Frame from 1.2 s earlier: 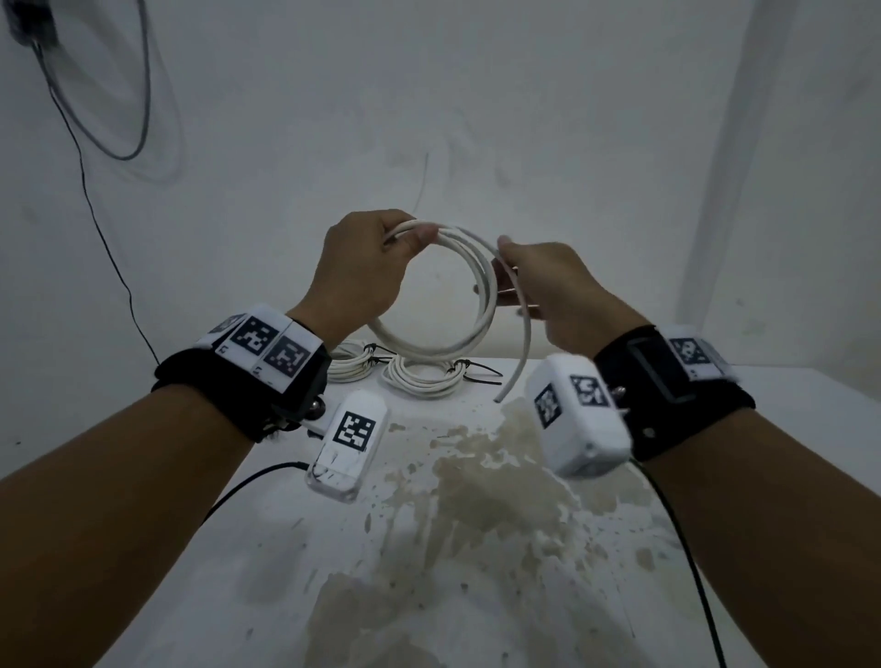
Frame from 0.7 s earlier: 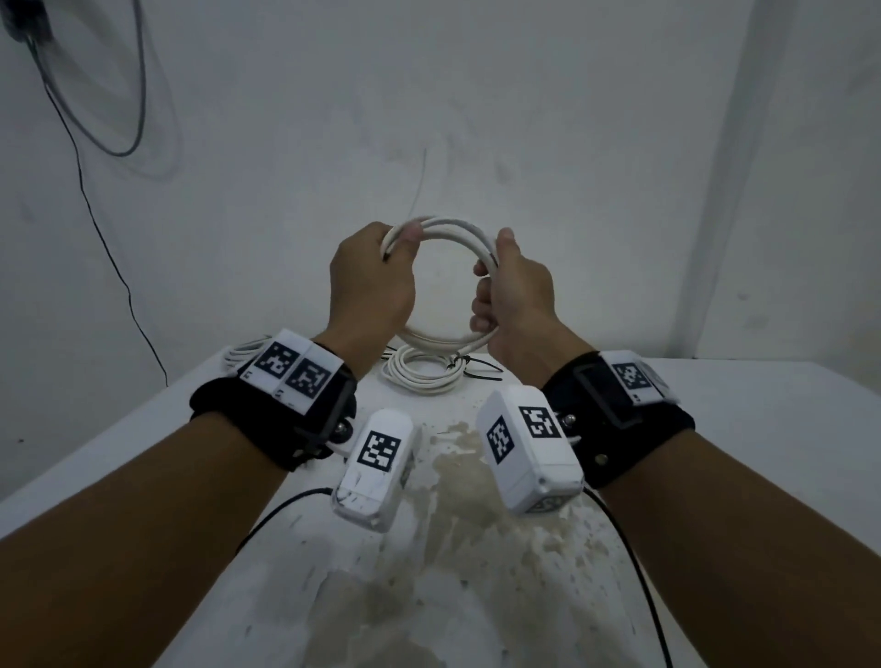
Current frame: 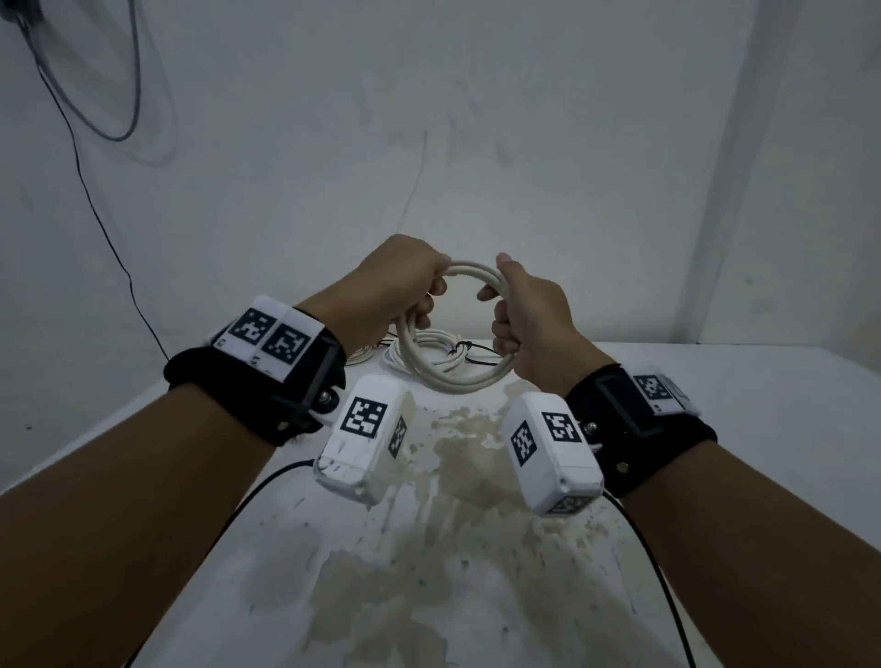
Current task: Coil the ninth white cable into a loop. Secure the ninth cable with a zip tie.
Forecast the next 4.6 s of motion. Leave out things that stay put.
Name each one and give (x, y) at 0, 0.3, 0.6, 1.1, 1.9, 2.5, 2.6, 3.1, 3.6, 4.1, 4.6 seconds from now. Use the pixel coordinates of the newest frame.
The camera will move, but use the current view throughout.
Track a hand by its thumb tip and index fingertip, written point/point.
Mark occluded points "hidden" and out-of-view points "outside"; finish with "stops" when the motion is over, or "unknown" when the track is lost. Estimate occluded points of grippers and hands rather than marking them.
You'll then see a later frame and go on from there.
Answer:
white coiled cable: (456, 326) (462, 319) (477, 333) (528, 359) (682, 387) (712, 396) (684, 390) (501, 349) (470, 341) (480, 361) (471, 354)
black zip tie: hidden hidden hidden outside outside outside (848, 404) (512, 303) (465, 308) (491, 301) (478, 306)
left hand: (442, 258)/(453, 275) (457, 239)/(464, 263) (469, 240)/(471, 274) (520, 265)/(523, 296) (708, 282)/(689, 310) (740, 292)/(722, 321) (707, 291)/(690, 321) (505, 277)/(497, 298) (454, 282)/(462, 297) (474, 296)/(483, 307) (470, 293)/(480, 303)
right hand: (503, 257)/(483, 297) (508, 246)/(485, 287) (527, 267)/(503, 306) (582, 303)/(561, 331) (790, 388)/(767, 415) outside (850, 407)/(854, 409) (520, 284)/(511, 291) (480, 307)/(473, 283) (483, 266)/(487, 279) (477, 287)/(466, 285)

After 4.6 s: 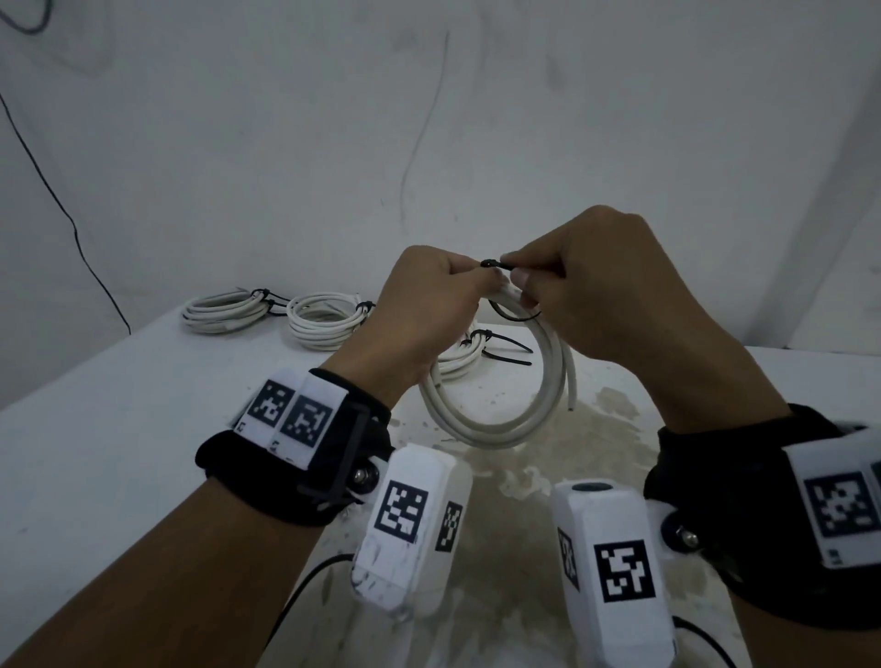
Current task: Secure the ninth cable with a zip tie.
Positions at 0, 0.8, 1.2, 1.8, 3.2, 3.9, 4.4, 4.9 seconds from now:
white coiled cable: (494, 366) (480, 352) (474, 361) (521, 384) (539, 372) (529, 392) (475, 315) (430, 309)
black zip tie: (509, 292) (513, 296) (519, 312) (542, 279) (563, 251) (549, 277) (511, 197) (477, 275)
left hand: (499, 273)/(514, 288) (507, 261)/(515, 296) (515, 280)/(537, 293) (534, 285)/(543, 318) (537, 267)/(556, 293) (530, 299)/(534, 329) (447, 201)/(463, 238) (384, 281)/(382, 303)
right hand: (512, 264)/(493, 259) (513, 263)/(504, 256) (514, 266)/(511, 269) (527, 238)/(534, 267) (554, 232)/(565, 252) (543, 264)/(555, 289) (500, 195)/(506, 206) (471, 285)/(462, 300)

